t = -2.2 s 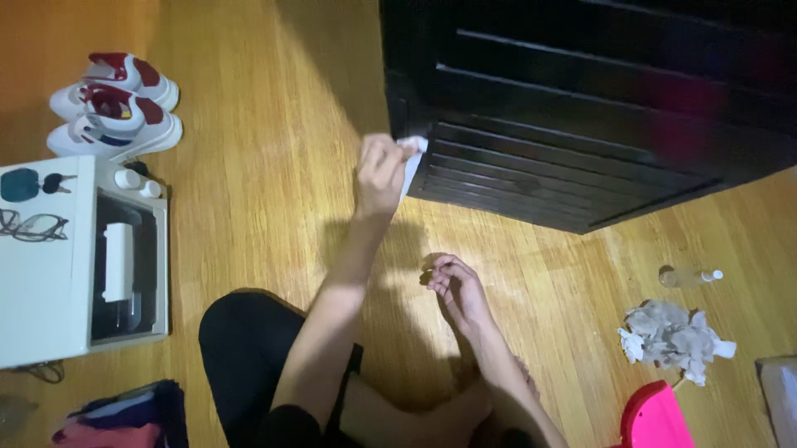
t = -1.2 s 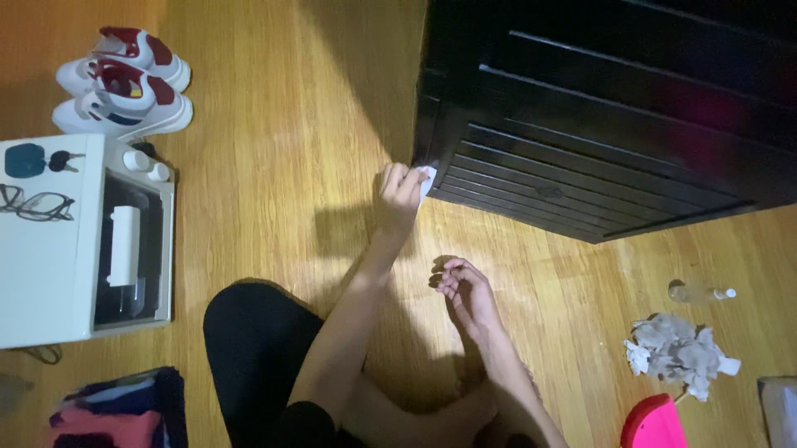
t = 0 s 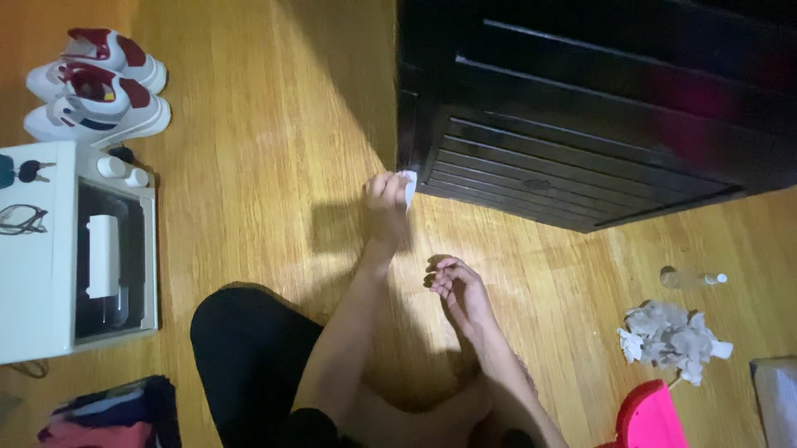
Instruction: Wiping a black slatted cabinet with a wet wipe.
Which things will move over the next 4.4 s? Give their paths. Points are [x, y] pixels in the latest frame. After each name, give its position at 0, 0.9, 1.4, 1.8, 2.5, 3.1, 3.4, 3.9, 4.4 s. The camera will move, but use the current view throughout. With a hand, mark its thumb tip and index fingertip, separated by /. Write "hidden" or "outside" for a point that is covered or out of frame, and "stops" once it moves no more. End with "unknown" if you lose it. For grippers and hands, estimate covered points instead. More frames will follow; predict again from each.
white wet wipe: [408, 184] [425, 198] [427, 196] [432, 195] [455, 200] [470, 205] [441, 206] [501, 217] [534, 221]
left hand: [404, 190]/[408, 179] [420, 191]/[418, 198] [424, 187]/[419, 193] [431, 187]/[427, 194] [445, 194]/[441, 194] [460, 197]/[452, 194] [425, 190]/[423, 189] [496, 206]/[490, 207] [525, 210]/[514, 206]
right hand: [449, 270]/[441, 267] [448, 270]/[440, 266] [451, 271]/[443, 266] [466, 269]/[461, 266] [495, 274]/[490, 268] [498, 273]/[493, 268] [502, 271]/[497, 266] [536, 272]/[531, 265] [542, 268]/[540, 263]

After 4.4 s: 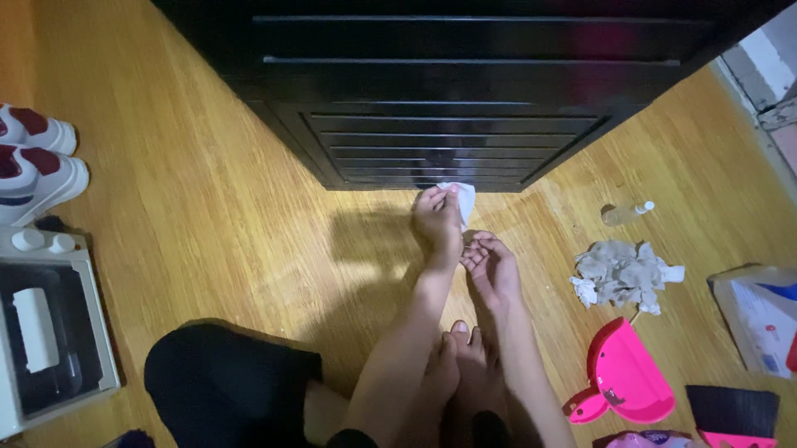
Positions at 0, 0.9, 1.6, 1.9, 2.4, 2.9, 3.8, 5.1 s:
white wet wipe: [462, 198] [458, 199] [509, 198] [494, 206] [489, 210] [490, 204] [535, 195] [540, 187]
left hand: [450, 190]/[441, 188] [443, 182]/[439, 182] [500, 208]/[500, 202] [450, 226]/[452, 209] [433, 233]/[426, 220] [431, 239]/[432, 229] [434, 242]/[434, 232] [434, 242]/[435, 235]
right hand: [483, 241]/[479, 237] [504, 232]/[499, 229] [511, 199]/[521, 195] [509, 200]/[523, 193] [509, 202]/[516, 195] [511, 194]/[524, 192] [553, 186]/[565, 183] [563, 177]/[569, 179]

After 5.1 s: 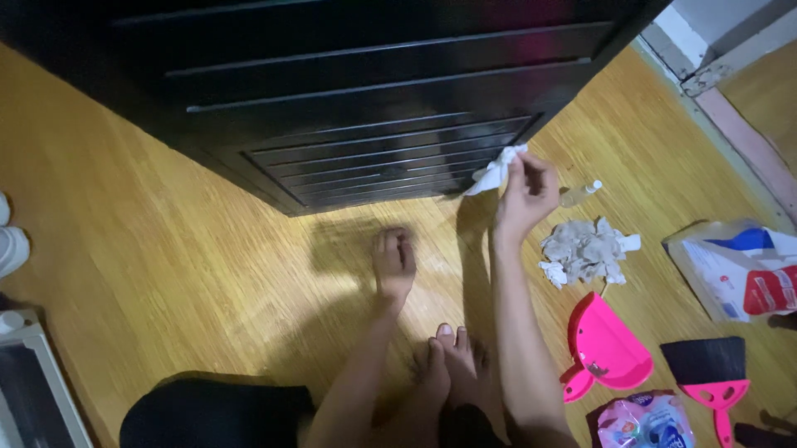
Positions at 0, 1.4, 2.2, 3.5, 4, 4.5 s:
white wet wipe: [496, 172] [495, 177] [535, 113] [457, 125] [405, 129] [353, 144]
left hand: [404, 241]/[404, 233] [403, 238]/[405, 231] [402, 241]/[404, 232] [384, 281]/[392, 267] outside [17, 114]/[1, 75]
right hand: [516, 160]/[521, 160] [518, 160]/[521, 155] [562, 97]/[571, 89] [473, 112]/[474, 104] [413, 123]/[407, 107] [364, 137]/[360, 119]

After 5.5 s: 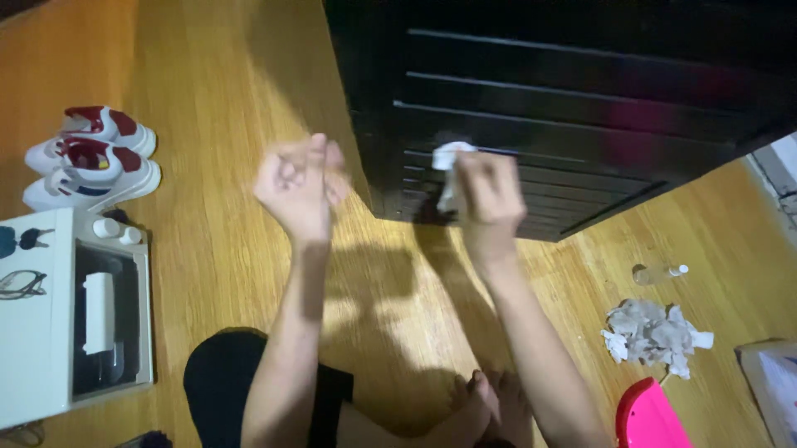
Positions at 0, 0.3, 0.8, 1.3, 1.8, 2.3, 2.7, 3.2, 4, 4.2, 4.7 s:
white wet wipe: [448, 168] [446, 170] [444, 171] [442, 173] [474, 174] [581, 195] [503, 182] [556, 183] [617, 218] [629, 210] [640, 203]
left hand: [311, 141]/[313, 145] [311, 139]/[309, 137] [345, 135]/[331, 102] [347, 139]/[338, 108] [343, 140]/[335, 110] [343, 142]/[329, 109] [349, 142]/[333, 107] [345, 144]/[328, 111] [353, 147]/[336, 111] [354, 146]/[337, 112] [392, 183]/[367, 167]
right hand: [456, 164]/[457, 156] [458, 168]/[463, 157] [454, 158]/[460, 150] [456, 161]/[461, 152] [474, 162]/[479, 157] [597, 186]/[605, 180] [523, 175]/[529, 170] [570, 183]/[580, 174] [642, 212]/[648, 208] [654, 206]/[662, 200] [634, 201]/[658, 190]

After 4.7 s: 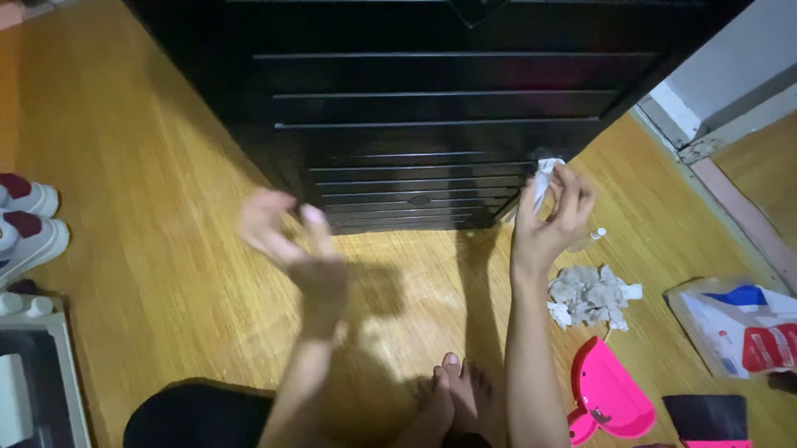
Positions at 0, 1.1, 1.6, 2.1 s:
white wet wipe: [543, 179] [410, 306] [361, 337] [338, 337]
thin wooden stick with a tissue-wrapped tip: [608, 333] [608, 333] [592, 320] [592, 313]
left hand: [299, 201]/[270, 189] [396, 281]/[402, 283] [351, 318]/[355, 307] [329, 317]/[334, 311]
right hand: [538, 178]/[555, 165] [549, 344]/[541, 340] [590, 323]/[598, 329] [595, 311]/[599, 317]

